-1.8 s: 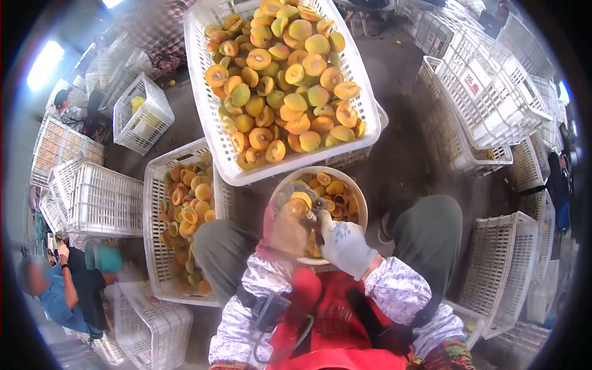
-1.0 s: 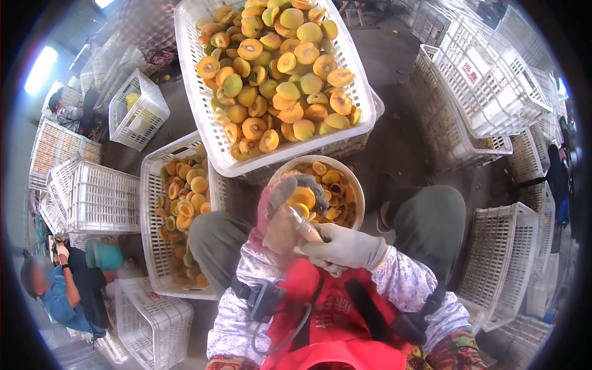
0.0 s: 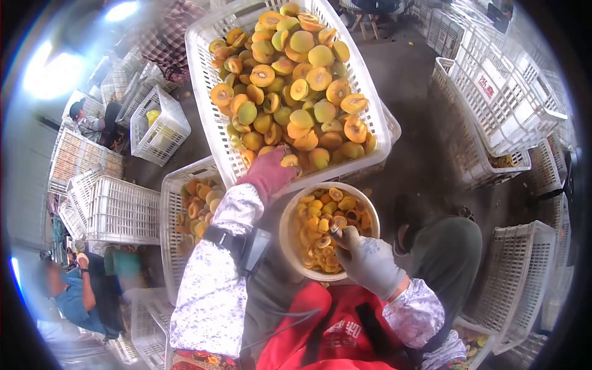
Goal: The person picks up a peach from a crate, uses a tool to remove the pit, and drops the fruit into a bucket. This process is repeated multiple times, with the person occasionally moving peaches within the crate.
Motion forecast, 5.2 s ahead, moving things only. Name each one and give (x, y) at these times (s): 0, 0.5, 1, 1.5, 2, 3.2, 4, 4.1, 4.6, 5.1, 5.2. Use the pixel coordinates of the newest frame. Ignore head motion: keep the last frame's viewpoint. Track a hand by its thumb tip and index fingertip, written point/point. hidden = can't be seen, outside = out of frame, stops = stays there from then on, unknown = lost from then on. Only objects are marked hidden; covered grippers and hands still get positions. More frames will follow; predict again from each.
metal pitting tool with wooden handle: (338, 235) (320, 228) (316, 240) (315, 262) (331, 253) (311, 237) (311, 241) (311, 244) (311, 233) (318, 240) (319, 236)
yellow peach half: (290, 163) (299, 216) (299, 225) (306, 239) hidden hidden hidden hidden hidden hidden hidden
orange peach half: (266, 152) (266, 152) (266, 152) (266, 152) (266, 152) (290, 224) (293, 220) (293, 225) (295, 222) (301, 227) (302, 224)
left hand: (291, 166)/(282, 152) (303, 217)/(305, 198) (276, 204)/(306, 206) (289, 209)/(314, 217) (227, 178)/(217, 161) (282, 211)/(293, 203) (284, 217)/(288, 202) (277, 211)/(295, 204) (278, 207)/(296, 203) (297, 214)/(308, 209) (286, 211)/(304, 205)
right hand: (339, 250)/(348, 239) (321, 248)/(326, 226) (322, 261)/(326, 238) (313, 277)/(321, 281) (335, 263)/(345, 254) (317, 255)/(321, 236) (306, 262)/(315, 248) (309, 264)/(317, 249) (316, 254)/(320, 236) (324, 258)/(325, 237) (326, 256)/(330, 230)

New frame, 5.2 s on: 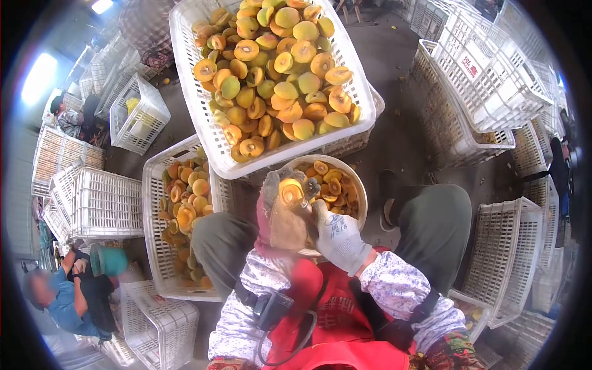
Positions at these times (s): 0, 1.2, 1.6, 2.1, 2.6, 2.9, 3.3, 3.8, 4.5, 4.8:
metal pitting tool with wooden handle: (307, 207) (313, 225) (315, 227) (312, 227) (327, 224) (329, 222) (330, 203) (300, 199) (306, 217) (307, 223)
orange peach half: (290, 192) (299, 204) (299, 202) (305, 205) (202, 191) hidden hidden hidden hidden hidden
orange peach half: (252, 147) (252, 147) (252, 147) (252, 147) (252, 147) (252, 147) (257, 144) (279, 181) (290, 198) (294, 202)
left hand: (273, 179)/(291, 174) (296, 191)/(307, 185) (283, 178)/(298, 184) (291, 180)/(303, 181) (186, 178)/(195, 170) (201, 165)/(188, 149) (256, 143)/(248, 133) (287, 195)/(283, 172) (272, 181)/(291, 175) (277, 181)/(293, 181)
right hand: (316, 227)/(318, 200) (316, 242)/(315, 231) (310, 240)/(315, 232) (313, 239)/(317, 237) (329, 239)/(333, 232) (332, 233)/(340, 221) (333, 219)/(338, 202) (303, 217)/(307, 194) (311, 242)/(309, 220) (308, 243)/(309, 224)

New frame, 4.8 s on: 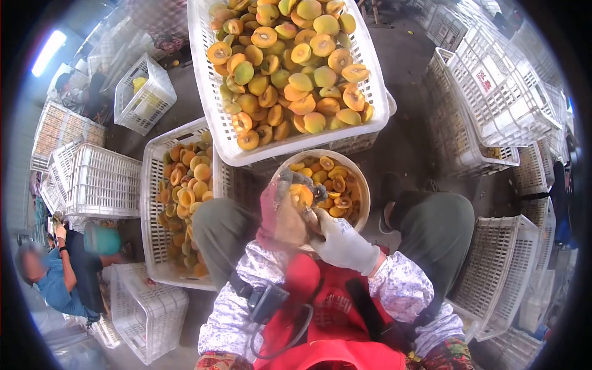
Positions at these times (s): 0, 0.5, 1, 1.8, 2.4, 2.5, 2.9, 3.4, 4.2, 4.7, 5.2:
metal pitting tool with wooden handle: (311, 218) (318, 230) (335, 219) (325, 189) (336, 198) (344, 195) (355, 188) (336, 189) (316, 208) (313, 218) (334, 218)
orange peach half: (301, 195) (312, 205) hidden hidden hidden hidden hidden hidden hidden hidden hidden
yellow peach half: (301, 81) (301, 81) (301, 81) (278, 148) (202, 190) (149, 195) hidden hidden hidden hidden hidden
orange peach half: (295, 92) (295, 92) (295, 92) (295, 92) (295, 92) (295, 92) (296, 90) (284, 144) (298, 183) (300, 190) (189, 177)
left hand: (285, 173)/(301, 174) (298, 178)/(315, 183) (174, 179)/(160, 161) (268, 141)/(281, 134) (185, 180)/(197, 167) (155, 185)/(146, 169) (305, 92)/(289, 80) (292, 162)/(288, 139) (279, 162)/(314, 167) (283, 161)/(308, 173) (171, 167)/(181, 160)
right hand: (310, 238)/(313, 220) (319, 253)/(325, 259) (340, 228)/(349, 221) (326, 210)/(334, 190) (336, 215)/(341, 197) (345, 214)/(352, 196) (354, 212)/(359, 190) (337, 210)/(345, 192) (313, 230)/(321, 218) (307, 235)/(312, 237) (333, 229)/(344, 219)

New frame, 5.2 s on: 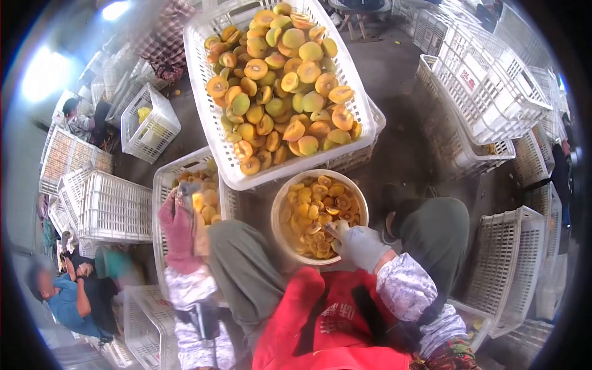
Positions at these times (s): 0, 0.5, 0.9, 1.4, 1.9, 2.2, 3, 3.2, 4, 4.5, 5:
metal pitting tool with wooden handle: (333, 231) (343, 204) (330, 201) (308, 214) (307, 218) (307, 222) (309, 239) (327, 230) (341, 212) (340, 198) (306, 212)
orange peach half: (294, 130) (300, 123) (286, 157) (281, 200) (288, 202) (286, 203) (297, 218) (251, 200) hidden hidden hidden
yellow-green peach half: (308, 145) (308, 145) (308, 145) (308, 145) (308, 145) (308, 145) (308, 145) (308, 145) (307, 142) (280, 140) (285, 191)
left hand: (182, 192)/(190, 186) (301, 123)/(286, 126) (287, 155)/(287, 138) (299, 205)/(282, 177) (270, 184)/(294, 188) (277, 180)/(301, 190) (288, 188)/(311, 203) (225, 187)/(236, 183) (310, 145)/(305, 125) (277, 139)/(279, 124) (286, 194)/(296, 182)
right hand: (333, 242)/(343, 232) (344, 224)/(346, 206) (333, 217)/(333, 195) (310, 230)/(311, 209) (314, 239)/(316, 209) (308, 240)/(313, 220) (308, 258)/(310, 257) (327, 243)/(330, 234) (343, 225)/(349, 215) (337, 213)/(343, 196) (310, 228)/(312, 208)

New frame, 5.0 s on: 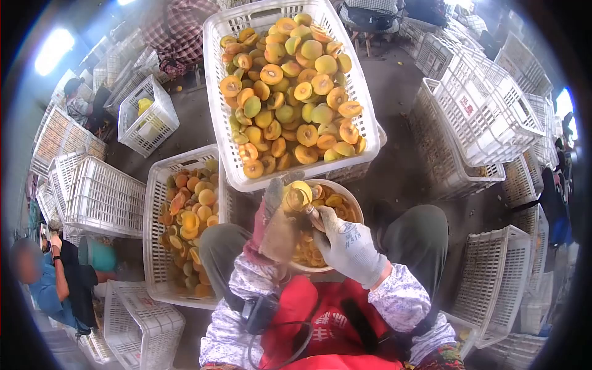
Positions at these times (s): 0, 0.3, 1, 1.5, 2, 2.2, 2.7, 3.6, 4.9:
metal pitting tool with wooden handle: (314, 217) (313, 219) (311, 222) (308, 232) (302, 255) (306, 250) (321, 234) (318, 216) (332, 241)
yellow-green peach half: (297, 195) (297, 198) (295, 203) (293, 210) (298, 236) (298, 226) hidden hidden hidden
orange peach half: (307, 134) (307, 134) (307, 134) (307, 134) (307, 134) (307, 134) (307, 134) (299, 207) (196, 204)
left hand: (299, 198)/(308, 188) (291, 194)/(304, 182) (284, 198)/(298, 188) (276, 190)/(300, 192) (279, 202)/(300, 222) (270, 204)/(278, 201) (262, 161)/(250, 153) (303, 205)/(306, 192) (194, 196)/(187, 180)
right hand: (316, 233)/(321, 214) (314, 236)/(319, 221) (310, 239)/(319, 223) (309, 249)/(311, 243) (303, 274)/(312, 282) (309, 266)/(317, 271) (327, 249)/(332, 238) (325, 237)/(329, 217) (337, 249)/(344, 239)

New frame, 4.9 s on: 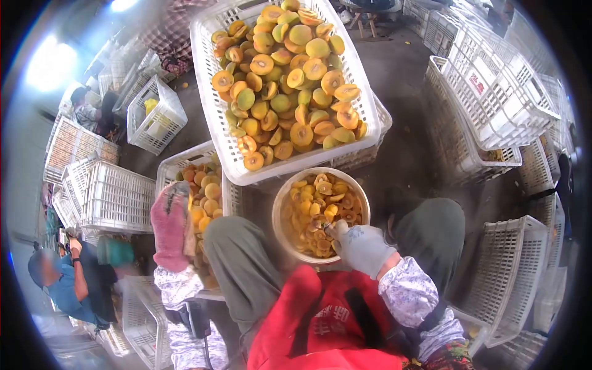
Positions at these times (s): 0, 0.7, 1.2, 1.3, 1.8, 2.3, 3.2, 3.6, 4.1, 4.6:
metal pitting tool with wooden handle: (331, 233) (350, 198) (321, 206) (320, 208) (321, 216) (313, 229) (310, 233) (331, 222) (349, 201) (323, 210)
orange peach half: (302, 134) (299, 138) (306, 188) (305, 191) (303, 196) (301, 207) (293, 196) hidden hidden hidden
yellow peach half: hidden hidden hidden hidden hidden hidden hidden hidden (286, 124) (306, 197)
left hand: (188, 194)/(181, 179) (297, 131)/(287, 125) (308, 191)/(306, 172) (314, 199)/(309, 179) (296, 188)/(305, 177) (284, 182)/(305, 191) (278, 178)/(291, 169) (205, 171)/(191, 152) (288, 126)/(285, 110) (312, 206)/(318, 188)
right hand: (336, 241)/(344, 231) (350, 214)/(354, 198) (324, 223)/(329, 201) (324, 226)/(329, 204) (329, 232)/(333, 216) (313, 250)/(313, 253) (309, 255)/(314, 262) (336, 237)/(347, 229) (348, 219)/(354, 208) (325, 231)/(334, 210)

